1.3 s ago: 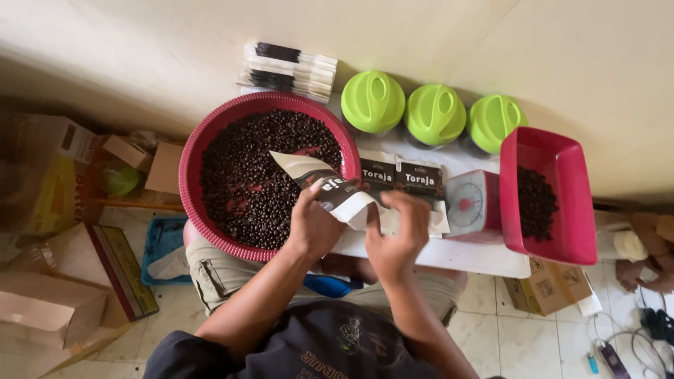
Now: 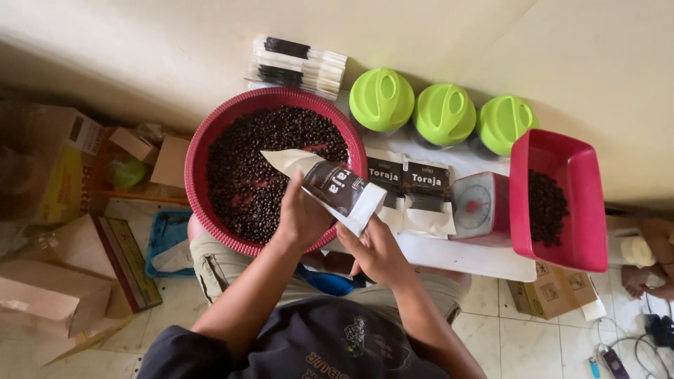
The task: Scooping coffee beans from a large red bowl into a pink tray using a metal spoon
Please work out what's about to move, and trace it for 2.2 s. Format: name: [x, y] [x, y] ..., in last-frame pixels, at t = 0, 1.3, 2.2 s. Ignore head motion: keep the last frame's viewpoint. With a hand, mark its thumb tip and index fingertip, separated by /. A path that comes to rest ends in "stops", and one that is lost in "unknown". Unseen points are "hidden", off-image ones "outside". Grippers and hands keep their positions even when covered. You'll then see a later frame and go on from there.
black and white Toraja coffee pouch: [331, 188] [387, 191] [431, 203]
left hand: [298, 170]/[332, 162] [366, 182]/[317, 161] [431, 232]/[429, 162]
right hand: [336, 231]/[338, 213] [397, 224]/[406, 187] [569, 290]/[597, 294]

